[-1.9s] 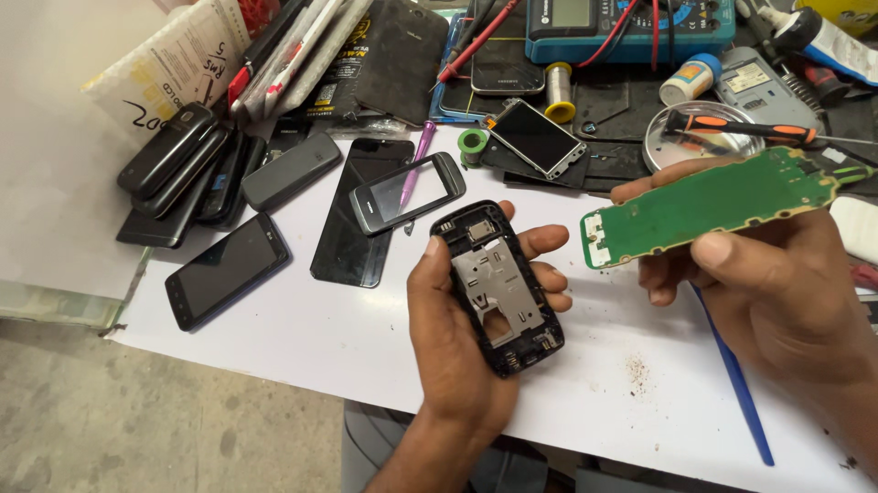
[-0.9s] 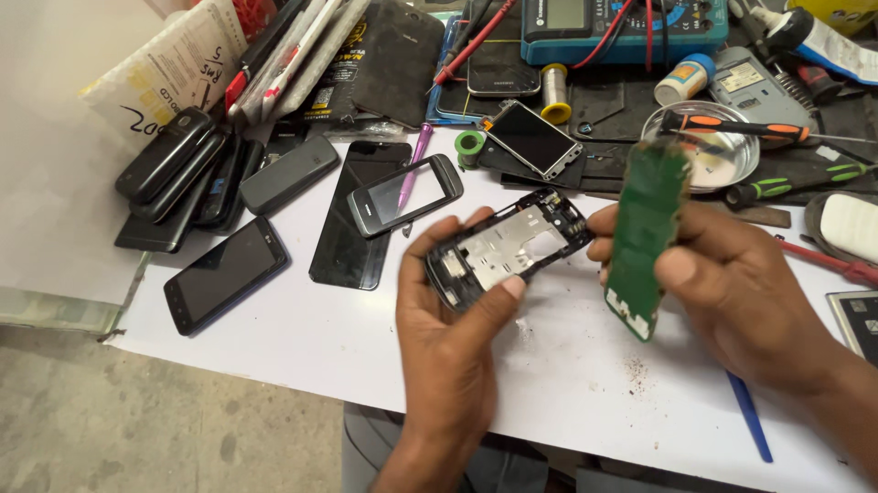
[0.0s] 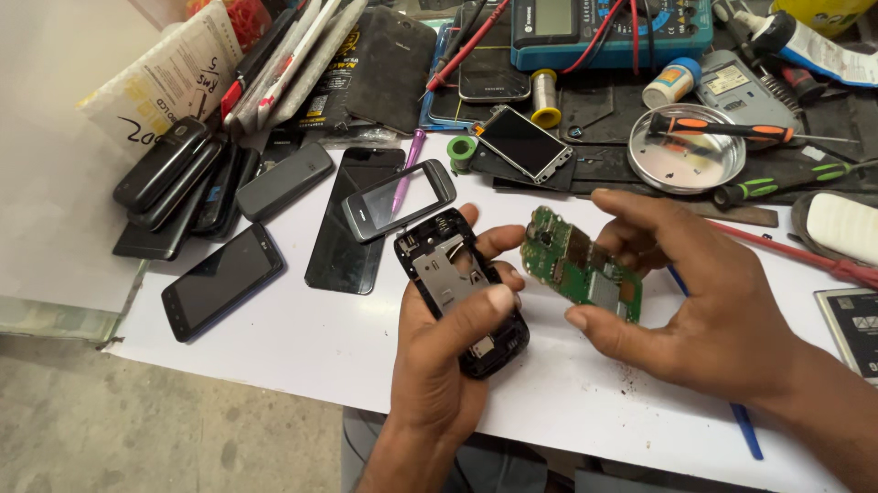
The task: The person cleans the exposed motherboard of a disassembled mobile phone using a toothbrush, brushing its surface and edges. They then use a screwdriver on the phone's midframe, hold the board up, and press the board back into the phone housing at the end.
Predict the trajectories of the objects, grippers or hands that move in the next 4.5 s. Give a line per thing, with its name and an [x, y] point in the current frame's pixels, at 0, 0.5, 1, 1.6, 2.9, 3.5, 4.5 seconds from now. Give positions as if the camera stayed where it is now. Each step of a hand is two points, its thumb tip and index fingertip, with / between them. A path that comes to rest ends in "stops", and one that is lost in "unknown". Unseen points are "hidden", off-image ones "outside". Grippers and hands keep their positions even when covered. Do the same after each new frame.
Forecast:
green phone motherboard: [580, 267] [612, 278] [625, 324] [561, 278] [630, 187] [560, 261] [551, 272]
black phone housing with metal midframe: [460, 292] [472, 289] [490, 299] [453, 276] [541, 265] [531, 288] [531, 288]
left hand: [503, 299]/[485, 217] [542, 320]/[507, 215] [565, 366]/[544, 231] [519, 300]/[476, 204] [519, 306]/[518, 214] [440, 218]/[455, 172] [425, 192]/[429, 156]
right hand: [584, 325]/[605, 197] [652, 293]/[597, 238] [659, 251]/[591, 293] [595, 334]/[574, 251] [665, 234]/[670, 155] [584, 298]/[581, 201] [576, 313]/[567, 212]

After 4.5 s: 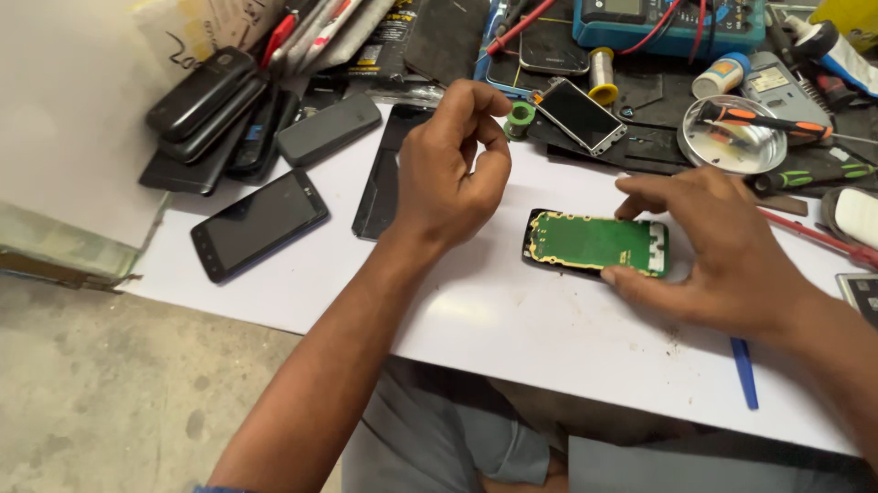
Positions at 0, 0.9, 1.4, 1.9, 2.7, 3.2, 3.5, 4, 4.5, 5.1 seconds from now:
left hand: [489, 152]/[499, 116] [527, 275]/[548, 157] [532, 278]/[549, 158] [532, 278]/[549, 157] [527, 259]/[562, 170] [534, 267]/[570, 219] [539, 274]/[570, 231] [535, 281]/[568, 238] [533, 270]/[570, 245] [537, 279]/[578, 240]
right hand: [618, 283]/[623, 186] [618, 294]/[629, 195] [616, 296]/[627, 199] [613, 298]/[619, 209] [687, 277]/[645, 247] [683, 278]/[644, 263] [682, 281]/[642, 266] [681, 279]/[641, 269] [674, 264]/[639, 253] [711, 258]/[669, 247]

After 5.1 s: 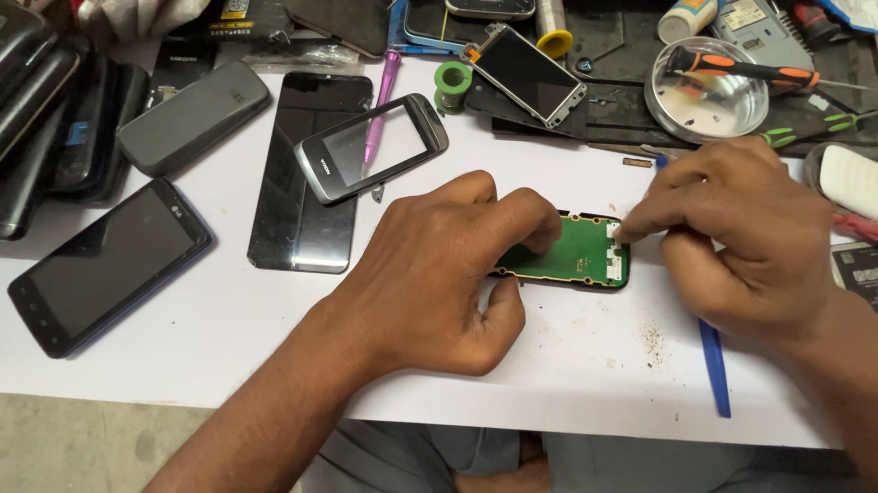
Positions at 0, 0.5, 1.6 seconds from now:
left hand: [494, 290]/[539, 238] [518, 280]/[529, 166] [517, 291]/[526, 204]
right hand: [690, 239]/[642, 230] [620, 288]/[602, 192] [603, 300]/[630, 197]

